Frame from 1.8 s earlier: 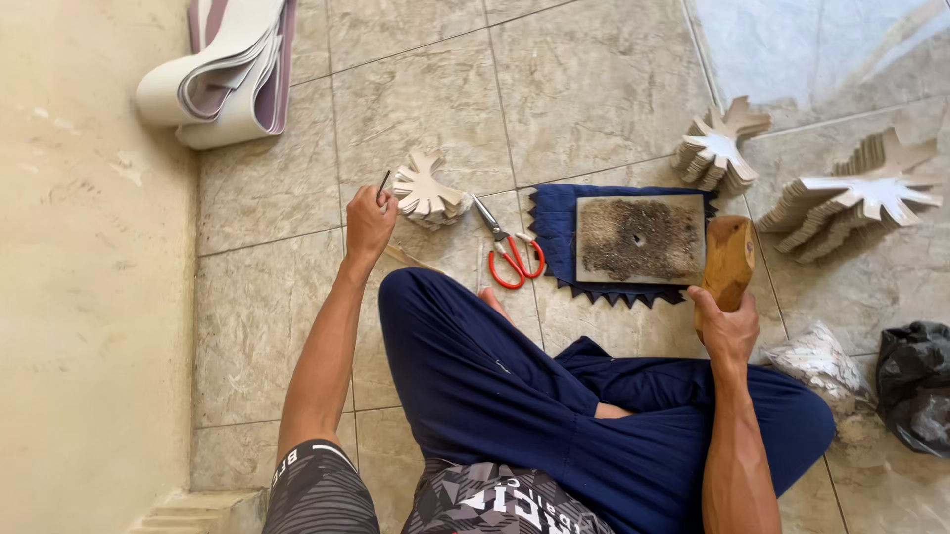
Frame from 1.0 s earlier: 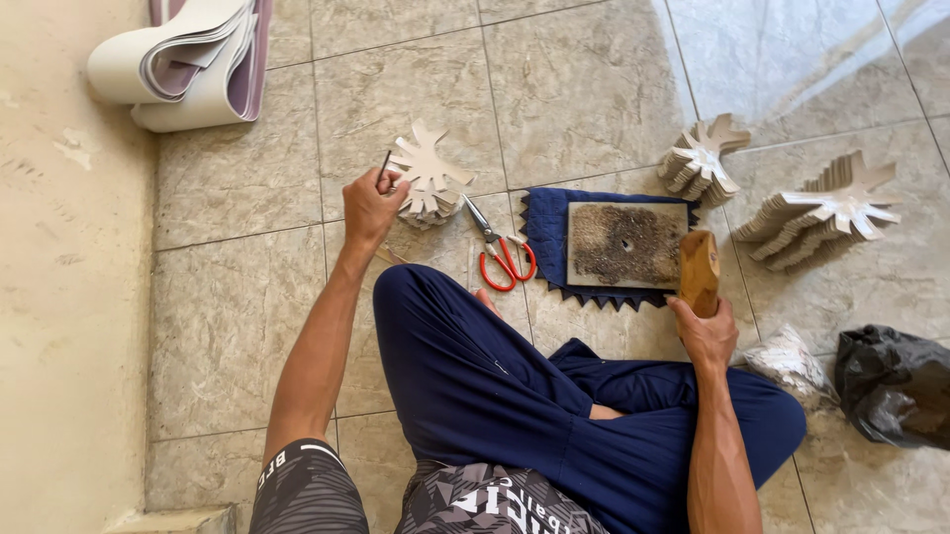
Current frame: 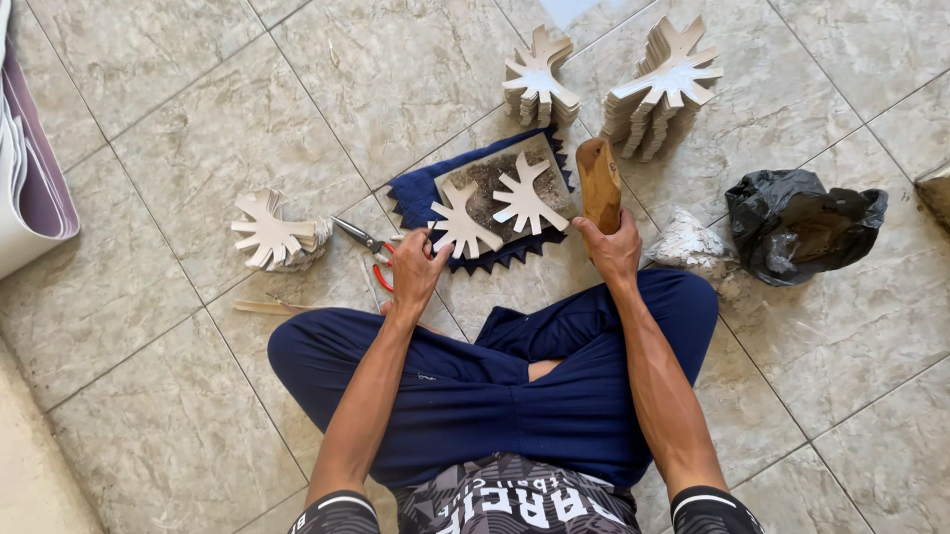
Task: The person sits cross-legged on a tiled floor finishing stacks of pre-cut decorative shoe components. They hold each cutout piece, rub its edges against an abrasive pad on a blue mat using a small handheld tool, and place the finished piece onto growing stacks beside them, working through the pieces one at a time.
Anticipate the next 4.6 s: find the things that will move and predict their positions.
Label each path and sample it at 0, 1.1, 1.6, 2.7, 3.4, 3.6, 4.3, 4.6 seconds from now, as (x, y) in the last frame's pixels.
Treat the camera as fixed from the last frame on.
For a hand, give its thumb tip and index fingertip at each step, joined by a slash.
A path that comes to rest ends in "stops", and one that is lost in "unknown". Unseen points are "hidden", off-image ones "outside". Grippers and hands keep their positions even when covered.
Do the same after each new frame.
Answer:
wooden mallet: (598, 187) (589, 193) (583, 199) (534, 205) (498, 203) (561, 181) (579, 196) (576, 192)
thin metal punch: (427, 233) (441, 211) (450, 201) (449, 183) (442, 182) (439, 182) (507, 163) (515, 166)
left hand: (449, 247)/(429, 235) (455, 206)/(458, 202) (463, 207)/(463, 207) (460, 183)/(464, 183) (469, 200)/(475, 191) (452, 185)/(455, 184) (516, 166)/(518, 166) (518, 173)/(520, 169)
right hand: (577, 218)/(606, 210) (571, 229)/(599, 213) (565, 236)/(598, 209) (523, 246)/(550, 212) (499, 240)/(522, 204) (545, 226)/(573, 195) (557, 231)/(581, 211) (552, 225)/(582, 202)

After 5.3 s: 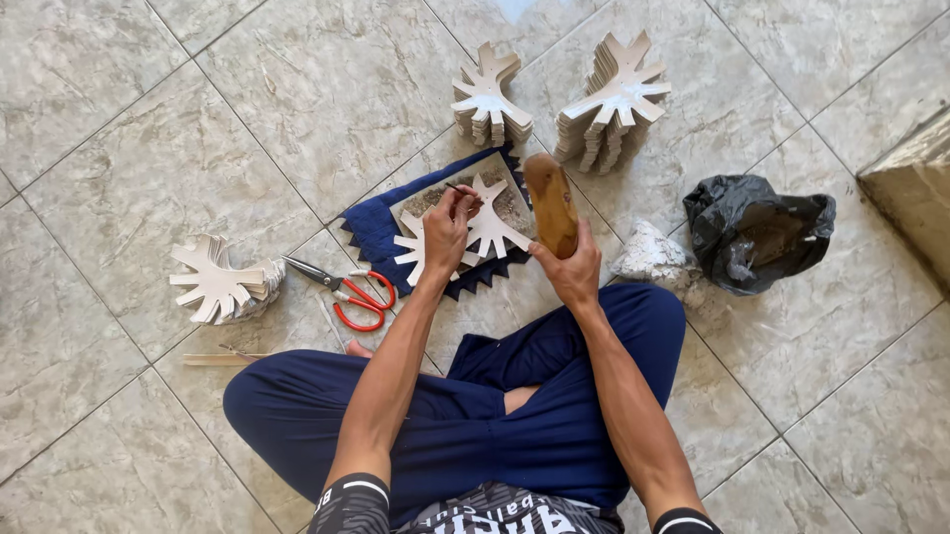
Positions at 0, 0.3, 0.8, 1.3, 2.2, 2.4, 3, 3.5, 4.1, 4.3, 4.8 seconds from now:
wooden mallet: (552, 206) (542, 207) (537, 207) (514, 224) (574, 211) (571, 211) (567, 215) (554, 218) (549, 213) (553, 211) (518, 229)
thin metal punch: (456, 190) (466, 203) (470, 202) (452, 214) (419, 237) (459, 230) (443, 175) (454, 96) (377, 243) (300, 328) (180, 292)
cream fringed shoe cutout: (420, 248) (420, 248) (420, 248) (420, 248) (455, 231) (488, 226) (484, 170) (490, 93) (492, 105) stops
left hand: (471, 190)/(477, 191) (476, 204)/(481, 203) (481, 207)/(483, 204) (491, 209)/(495, 199) (438, 243)/(426, 243) (470, 229)/(456, 232) (453, 184)/(442, 179) (465, 104)/(452, 108) (396, 237)/(404, 238) (319, 325)/(334, 323) (215, 290)/(197, 304)
right hand: (530, 243)/(561, 219) (525, 243)/(555, 219) (517, 244)/(550, 216) (512, 263)/(541, 226) (550, 234)/(569, 228) (548, 236)/(567, 228) (544, 239)/(558, 233) (533, 242)/(546, 236) (533, 237)/(548, 229) (535, 236)/(552, 226) (509, 267)/(520, 243)

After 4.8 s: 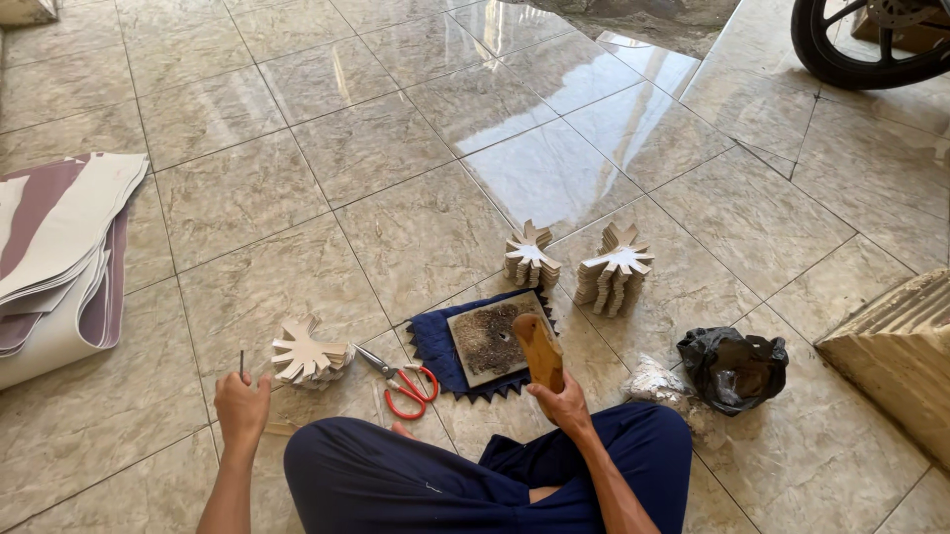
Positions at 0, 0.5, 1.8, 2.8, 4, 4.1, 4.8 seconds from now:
wooden mallet: (539, 355) (523, 363) (524, 363) (571, 350) (571, 348) (571, 348) (557, 349)
thin metal punch: (242, 365) (253, 354) (290, 338) (518, 339) (467, 358) (466, 358) (451, 365)
cream fringed shoe cutout: (306, 350) (306, 350) (308, 340) (537, 329) (485, 343) (485, 343) (491, 350)
left hand: (270, 369)/(250, 379) (277, 353)/(256, 364) (304, 345)/(293, 348) (528, 337)/(521, 338) (474, 359)/(470, 359) stops
right hand: (530, 386)/(539, 370) (515, 395)/(524, 376) (522, 394)/(533, 377) (550, 367)/(553, 364) (554, 365)/(556, 369) (554, 365)/(556, 370) (545, 368)/(545, 378)

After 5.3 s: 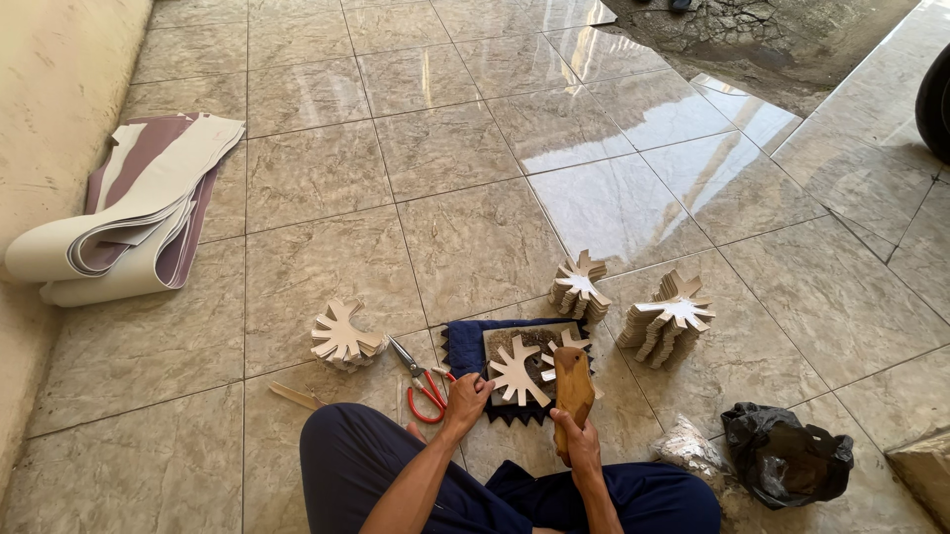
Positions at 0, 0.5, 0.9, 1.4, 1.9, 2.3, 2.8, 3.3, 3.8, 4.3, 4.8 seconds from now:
wooden mallet: (573, 392) (562, 393) (562, 393) (562, 393) (560, 395) (572, 392) (590, 395) (586, 398) (579, 398) (561, 368) (568, 388)
thin metal punch: (478, 381) (474, 380) (472, 379) (472, 380) (471, 380) (466, 377) (466, 353) (488, 342) (494, 346) (502, 354) (494, 328)
left hand: (497, 376)/(475, 389) (494, 372)/(476, 389) (492, 368)/(475, 387) (494, 372)/(474, 388) (494, 371)/(474, 388) (491, 366)/(469, 381) (475, 355)/(478, 354) (500, 344)/(501, 344) (502, 348)/(503, 347) (506, 360)/(512, 352) (505, 333)/(506, 335)
right hand: (556, 410)/(558, 418) (549, 414)/(553, 422) (549, 415)/(553, 422) (547, 415)/(552, 423) (546, 415)/(552, 421) (554, 409)/(557, 410) (570, 409)/(567, 414) (567, 416)/(562, 422) (560, 419)/(558, 425) (526, 390)/(557, 365) (547, 414)/(573, 399)

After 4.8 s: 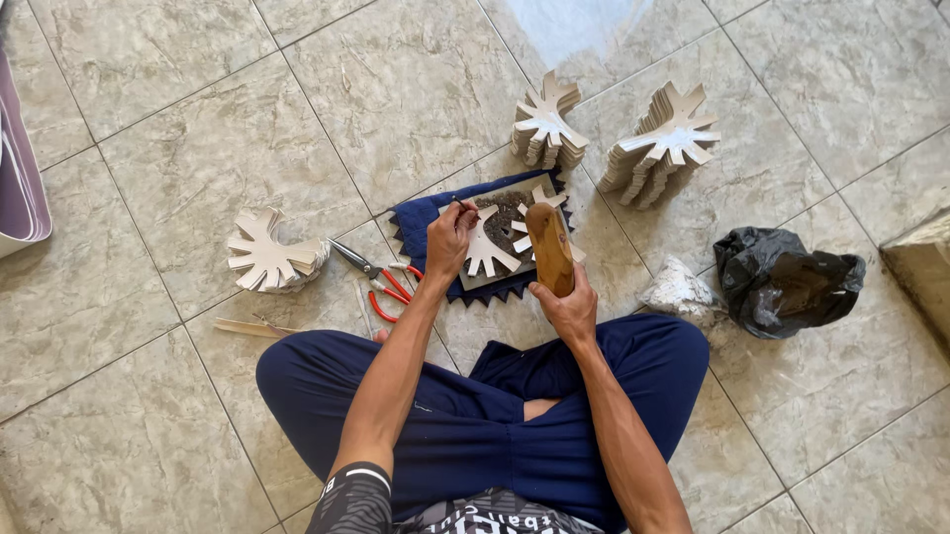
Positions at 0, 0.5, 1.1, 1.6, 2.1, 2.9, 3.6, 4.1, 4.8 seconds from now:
wooden mallet: (551, 251) (535, 254) (511, 234) (593, 240) (577, 239) (582, 239) (580, 236) (571, 233) (604, 209)
thin metal punch: (459, 202) (461, 206) (459, 201) (457, 197) (509, 204) (518, 209) (523, 211) (513, 191) (532, 201)
left hand: (473, 206)/(474, 206) (471, 209)/(473, 207) (480, 222)/(492, 208) (472, 197)/(474, 197) (519, 208)/(521, 207) (525, 212)/(527, 210) (530, 208)/(533, 202) (525, 196)/(530, 194) (536, 203)/(536, 199)
right hand: (532, 283)/(557, 260) (520, 289)/(546, 262) (504, 274)/(529, 248) (567, 264)/(585, 253) (554, 262)/(565, 254) (556, 260)/(564, 255) (559, 266)/(592, 242) (550, 266)/(581, 247) (565, 245)/(599, 217)

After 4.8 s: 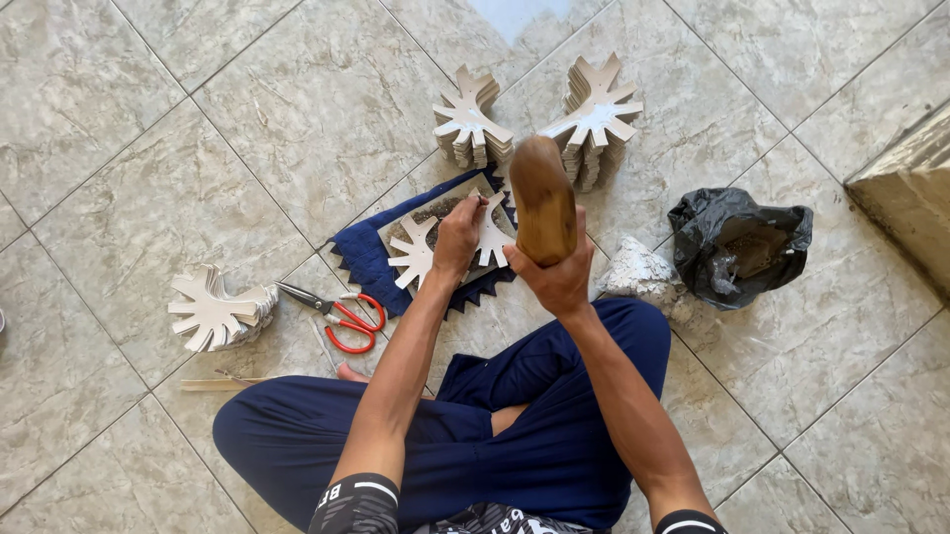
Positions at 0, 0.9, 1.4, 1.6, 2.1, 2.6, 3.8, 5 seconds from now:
wooden mallet: (543, 203) (555, 214) (560, 216) (561, 218) (551, 217) (530, 223) (516, 225) (460, 285)
thin metal punch: (481, 200) (399, 266) (446, 241) (455, 243) (415, 215) (438, 123) hidden (404, 299)
cream fringed shoe cutout: (419, 255) (425, 256) (477, 230) (485, 231) (449, 193) (467, 115) stops
left hand: (485, 202)/(485, 197) (421, 270)/(405, 269) (467, 241)/(452, 236) (477, 245)/(462, 239) (432, 216)/(421, 208) (449, 124)/(439, 117) (319, 364)/(334, 354) (420, 292)/(415, 278)
right hand: (509, 248)/(541, 211) (535, 239)/(548, 233) (536, 237)/(545, 232) (536, 236)/(543, 231) (529, 240)/(536, 237) (511, 249)/(522, 241) (503, 258)/(527, 240) (467, 316)/(477, 277)

